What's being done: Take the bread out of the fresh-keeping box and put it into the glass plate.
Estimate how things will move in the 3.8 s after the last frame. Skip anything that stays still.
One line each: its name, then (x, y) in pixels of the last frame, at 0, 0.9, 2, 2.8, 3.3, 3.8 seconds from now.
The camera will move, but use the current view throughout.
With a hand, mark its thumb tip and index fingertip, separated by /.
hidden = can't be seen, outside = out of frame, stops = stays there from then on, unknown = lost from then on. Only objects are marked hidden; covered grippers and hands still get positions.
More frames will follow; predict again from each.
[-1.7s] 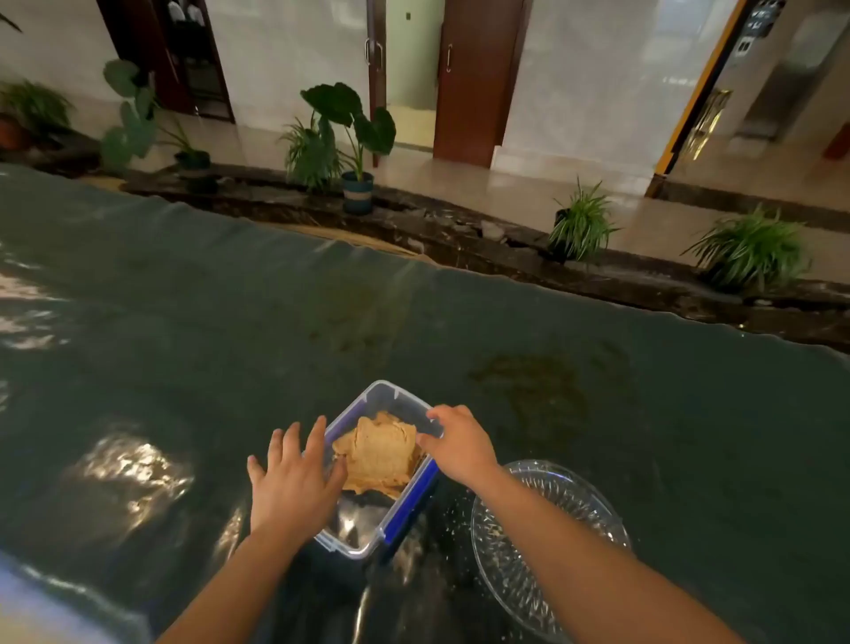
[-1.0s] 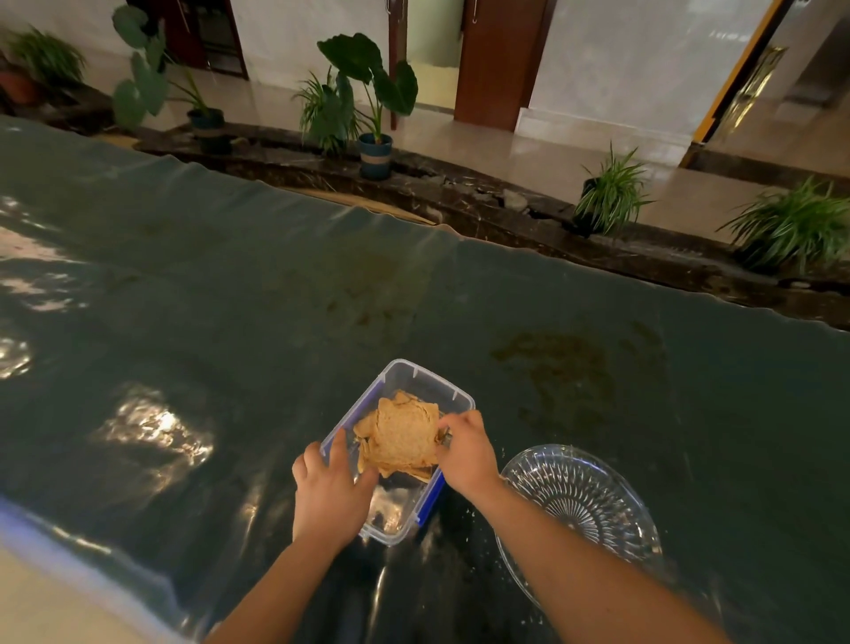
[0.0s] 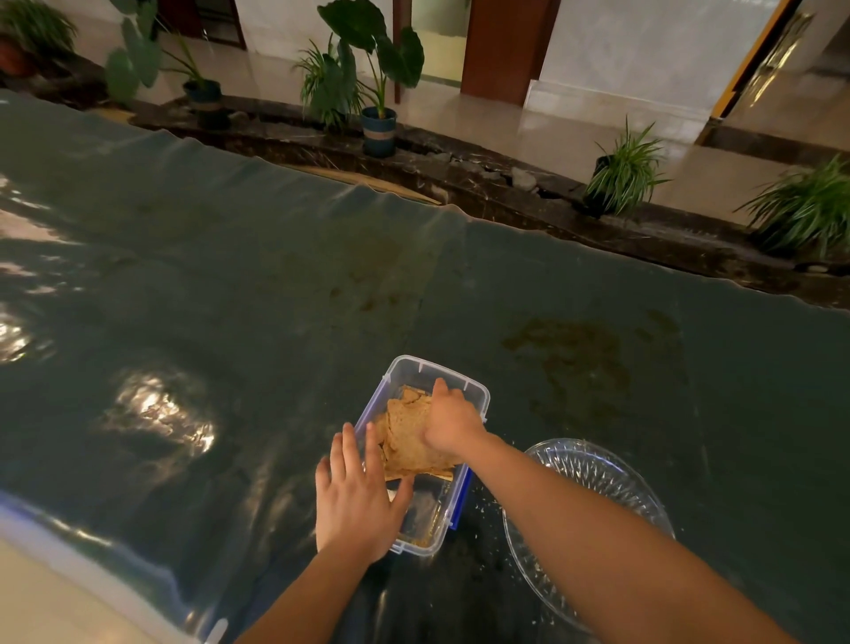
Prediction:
bread slice: (412, 433) (454, 427) (580, 525) (597, 479) stops
cracked bread slice: hidden (409, 441) (409, 441) (407, 443) (410, 444) (551, 448)
left hand: (411, 468)/(366, 427) (411, 471)/(366, 429) (409, 471)/(366, 430) (406, 469)/(365, 429) (405, 469)/(366, 430) (396, 482)/(362, 430)
right hand: (422, 433)/(441, 380) (452, 428)/(460, 403) (580, 476)/(585, 463) (422, 446)/(418, 408) (407, 442)/(419, 417) (561, 453)/(585, 447)

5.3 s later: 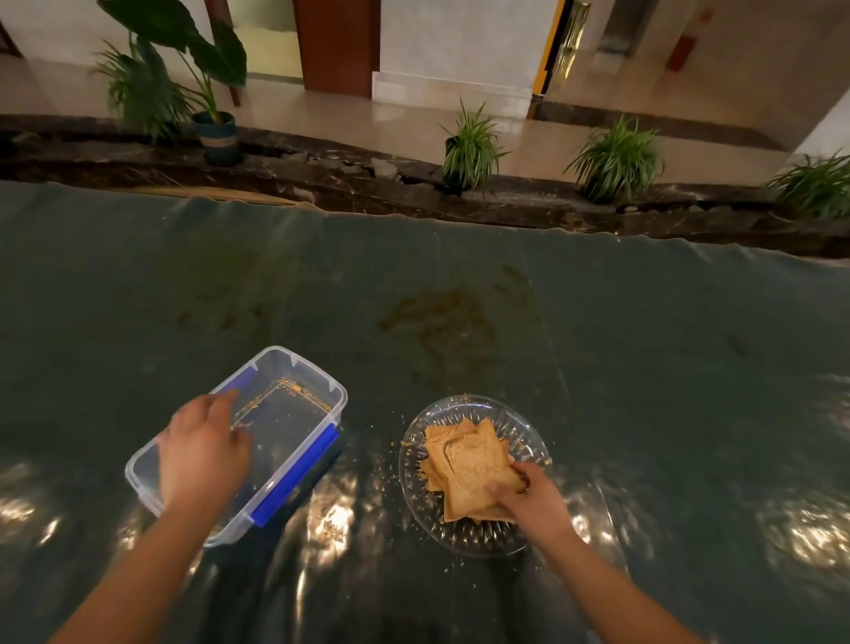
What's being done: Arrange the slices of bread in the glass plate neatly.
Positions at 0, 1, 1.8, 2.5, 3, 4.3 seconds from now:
bread slice: hidden hidden (474, 442) (481, 424) (482, 411) (487, 421)
cracked bread slice: (475, 471) (505, 472) (546, 481) (563, 448) stops
left hand: (228, 437)/(224, 401) (438, 477)/(442, 484) (446, 460)/(442, 460) (458, 437)/(446, 419) (459, 432)/(459, 430) (459, 494)/(450, 486)
right hand: (489, 485)/(508, 465) (490, 497)/(508, 477) (517, 468)/(529, 458) (492, 438)/(497, 444) (491, 417)/(506, 421) (498, 439)/(503, 442)

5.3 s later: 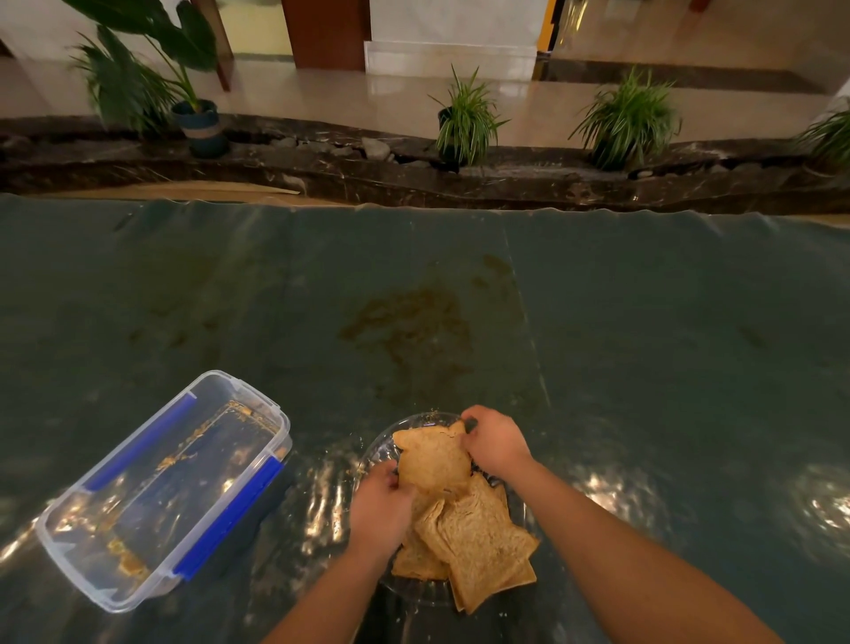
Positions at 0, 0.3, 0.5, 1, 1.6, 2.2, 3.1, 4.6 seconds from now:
cracked bread slice: (478, 540) (478, 540) (478, 540) (477, 565) (478, 543) (452, 501) (479, 501) (495, 508)
bread slice: (511, 578) (511, 578) (511, 578) (507, 580) (504, 542) (458, 519) (402, 490) (407, 487)
left hand: (408, 490)/(416, 490) (411, 490)/(417, 489) (393, 511)/(393, 490) (404, 540)/(410, 519) (420, 508)/(435, 514) (411, 479)/(422, 488) (388, 493)/(367, 476) (406, 496)/(377, 463)
right hand: (463, 431)/(461, 421) (460, 432)/(468, 415) (498, 452)/(507, 449) (475, 512)/(498, 489) (478, 470)/(481, 457) (459, 478)/(472, 465) (475, 492)/(493, 462) (471, 479)/(480, 454)

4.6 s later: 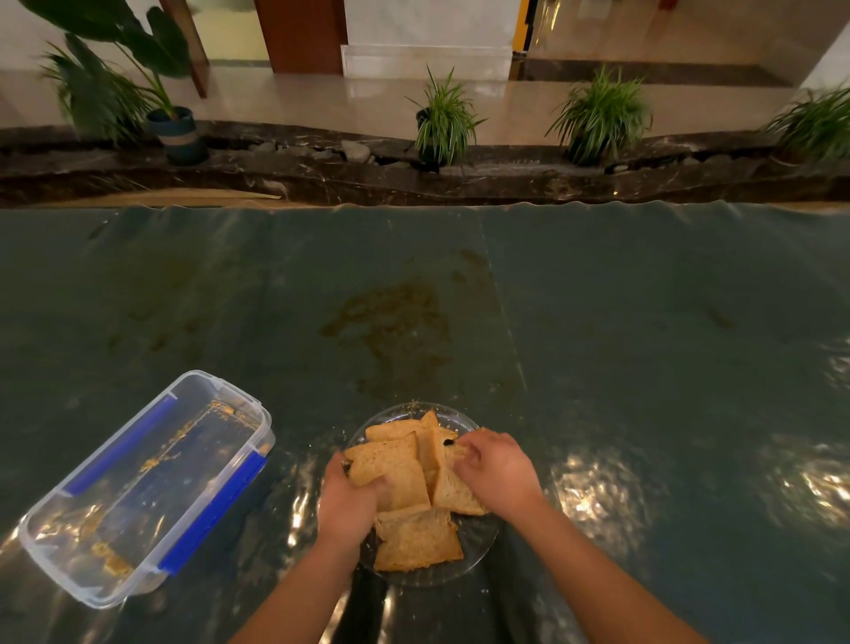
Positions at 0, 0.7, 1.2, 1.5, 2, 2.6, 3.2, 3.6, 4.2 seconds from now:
cracked bread slice: (457, 474) (463, 465) (466, 456) (463, 460) (446, 476) (460, 470) (453, 473) stops
left hand: (388, 483)/(359, 454) (366, 501)/(338, 462) (368, 497)/(340, 459) (369, 497)/(340, 458) (367, 494)/(338, 453) (370, 493)/(340, 450) (367, 493)/(337, 449) (380, 495)/(342, 445) (384, 490)/(354, 441)
right hand: (450, 463)/(459, 440) (441, 501)/(444, 461) (451, 496)/(452, 476) (454, 508)/(447, 499) (443, 454)/(420, 429) (492, 458)/(486, 441) (487, 467)/(477, 446) (447, 511)/(444, 469) (447, 514)/(449, 468)

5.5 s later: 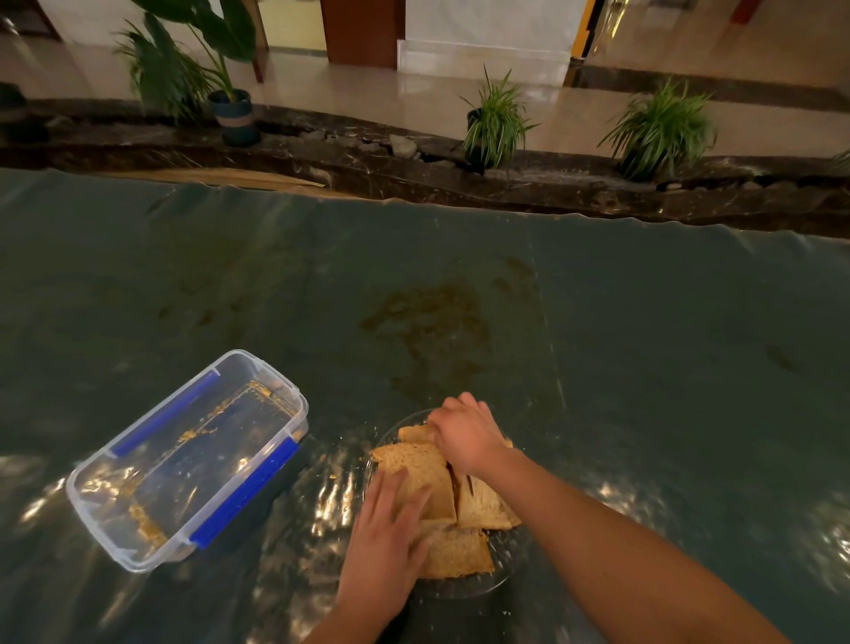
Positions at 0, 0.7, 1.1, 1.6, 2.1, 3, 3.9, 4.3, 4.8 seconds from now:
bread slice: (417, 434) (431, 434) (449, 432) stops
cracked bread slice: (486, 495) (486, 495) (486, 495) (492, 486) (488, 478) (496, 475) (488, 491) (489, 492) (493, 497)
left hand: (430, 543)/(428, 489) (410, 533)/(420, 507) (410, 536)/(419, 499) (428, 561)/(427, 493) (413, 512)/(409, 473) (401, 513)/(402, 474) (419, 511)/(414, 470) (424, 508)/(420, 467) (385, 483)/(386, 450)
right hand: (438, 429)/(430, 423) (449, 425)/(445, 424) (479, 413)/(477, 407) (469, 531)/(472, 484) (471, 525)/(471, 472) (488, 517)/(482, 498) (505, 525)/(513, 498) (507, 526)/(512, 501) (527, 517)/(520, 493)

